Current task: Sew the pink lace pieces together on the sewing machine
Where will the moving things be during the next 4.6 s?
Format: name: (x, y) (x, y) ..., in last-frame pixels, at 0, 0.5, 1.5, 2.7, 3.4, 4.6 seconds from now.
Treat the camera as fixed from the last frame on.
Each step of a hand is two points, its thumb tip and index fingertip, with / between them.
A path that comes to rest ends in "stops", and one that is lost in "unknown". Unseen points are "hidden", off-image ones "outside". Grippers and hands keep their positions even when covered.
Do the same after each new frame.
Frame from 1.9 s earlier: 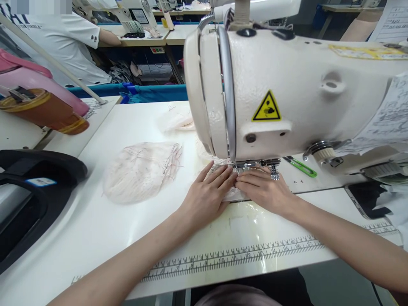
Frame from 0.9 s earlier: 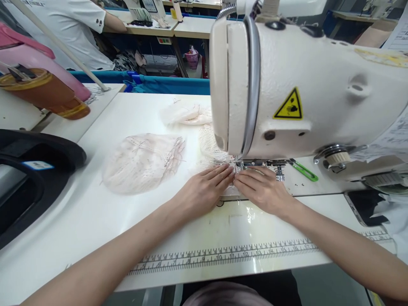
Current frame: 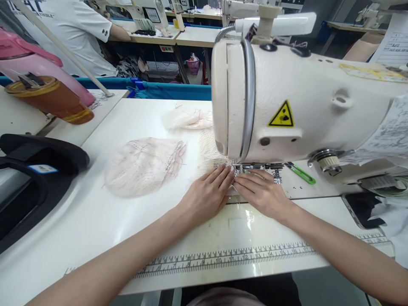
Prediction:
left hand: (229, 190)/(234, 175) (232, 192)/(237, 177) (228, 187)/(235, 182) (223, 190)/(217, 202) (227, 199)/(238, 178) (229, 196)/(239, 175)
right hand: (245, 185)/(235, 186) (250, 181)/(240, 182) (250, 181)/(237, 180) (235, 201)/(234, 203) (236, 199)/(231, 202) (244, 192)/(237, 197)

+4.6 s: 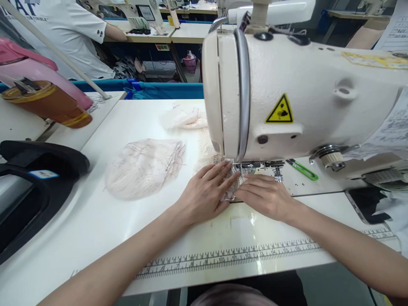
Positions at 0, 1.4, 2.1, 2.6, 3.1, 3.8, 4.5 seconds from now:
pink lace piece: (226, 173) (216, 167) (214, 163) (213, 161) stops
left hand: (231, 195)/(239, 174) (231, 188)/(233, 181) (230, 186)/(234, 174) (232, 190)/(237, 174) (233, 187)/(237, 172) (232, 187)/(237, 171) (232, 187)/(235, 169)
right hand: (246, 191)/(238, 196) (243, 187)/(235, 190) (245, 180)/(233, 181) (246, 175)/(238, 174) (245, 174)/(239, 172) (243, 182)/(238, 175) (241, 183)/(239, 170)

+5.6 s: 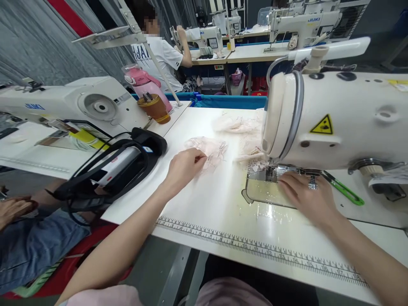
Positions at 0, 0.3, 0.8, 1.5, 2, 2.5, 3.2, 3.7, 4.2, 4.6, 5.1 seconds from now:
pink lace piece: (207, 154) (205, 156) (171, 192) (263, 207) (261, 201) (262, 199) (262, 190) (264, 186) (259, 182) stops
left hand: (204, 158)/(205, 162) (198, 154)/(199, 156) (180, 155)/(184, 154) (270, 203)/(275, 184) (269, 197)/(272, 177) (270, 197)/(273, 177) (270, 246)/(267, 230) (273, 213)/(266, 199) (264, 193)/(266, 200) (264, 200)/(269, 198) (275, 206)/(273, 196)
right hand: (286, 182)/(283, 180) (286, 181)/(285, 181) (286, 180)/(283, 177) (289, 182)/(276, 177) (285, 183)/(272, 173) (288, 183)/(275, 173) (292, 193)/(279, 200) (283, 200)/(279, 202) (280, 197)/(275, 199) (277, 198)/(272, 200) (282, 194)/(277, 196)

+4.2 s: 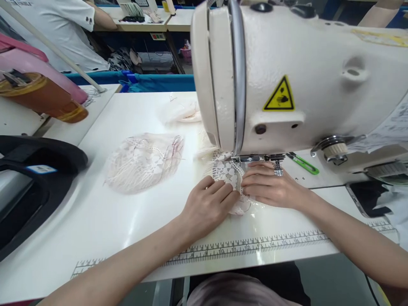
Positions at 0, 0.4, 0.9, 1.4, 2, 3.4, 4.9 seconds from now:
pink lace piece: (224, 180) (223, 178) (225, 177) (222, 175) (218, 169) (219, 166) (217, 163)
left hand: (232, 192)/(236, 197) (234, 199)/(239, 194) (247, 202)/(243, 190) (240, 197)/(237, 193) (222, 188)/(231, 180) (235, 184)/(241, 174) (229, 184)/(236, 170)
right hand: (250, 191)/(246, 194) (247, 193)/(243, 195) (251, 187)/(247, 190) (247, 188)/(242, 193) (240, 185)/(233, 189) (250, 173)/(240, 174) (246, 179)/(238, 181)

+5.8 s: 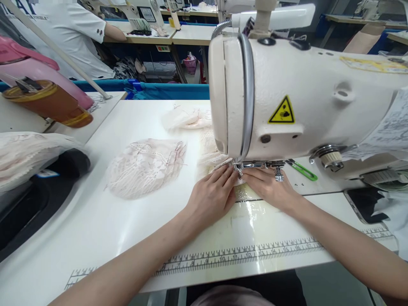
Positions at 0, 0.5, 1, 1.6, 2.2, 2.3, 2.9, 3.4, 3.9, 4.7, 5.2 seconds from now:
pink lace piece: (220, 167) (220, 167) (218, 166) (216, 165) (216, 162) (215, 162) (217, 161) (217, 162) (214, 160) (214, 159) (218, 162)
left hand: (235, 187)/(239, 173) (233, 187)/(237, 184) (229, 184)/(236, 179) (229, 188)/(238, 176) (233, 188)/(237, 174) (233, 187)/(237, 172) (233, 188)/(238, 173) (233, 188)/(240, 176) (234, 187)/(237, 173) (233, 185)/(238, 169) (227, 181)/(230, 168)
right hand: (251, 176)/(244, 178) (251, 179)/(239, 178) (245, 184)/(236, 188) (244, 184)/(236, 190) (246, 181)/(237, 185) (246, 181)/(236, 184) (247, 175)/(241, 176) (246, 179)/(241, 175) (241, 185)/(237, 176) (247, 180)/(243, 173) (252, 176)/(252, 172)

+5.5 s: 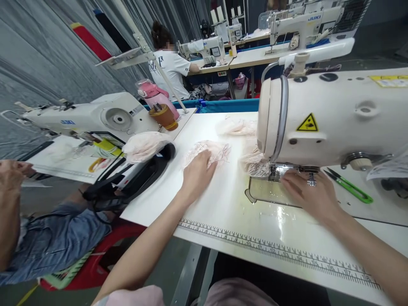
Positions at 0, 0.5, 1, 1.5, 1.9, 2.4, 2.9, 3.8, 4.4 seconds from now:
pink lace piece: (209, 154) (206, 158) (250, 189) (272, 218) (263, 199) (261, 191) (261, 190) (253, 188) (254, 189)
left hand: (216, 160)/(214, 153) (199, 148)/(200, 153) (248, 196)/(253, 198) (274, 217)/(273, 211) (266, 191)/(275, 177) (268, 183)/(273, 172) (266, 184)/(273, 172) (155, 162)/(144, 141) (158, 149)/(150, 131)
right hand: (287, 181)/(284, 180) (286, 180)/(288, 178) (285, 180)/(284, 179) (288, 190)/(277, 195) (290, 183)/(278, 185) (289, 184)/(275, 177) (287, 184)/(274, 178) (281, 193)/(273, 185) (289, 188)/(276, 184)

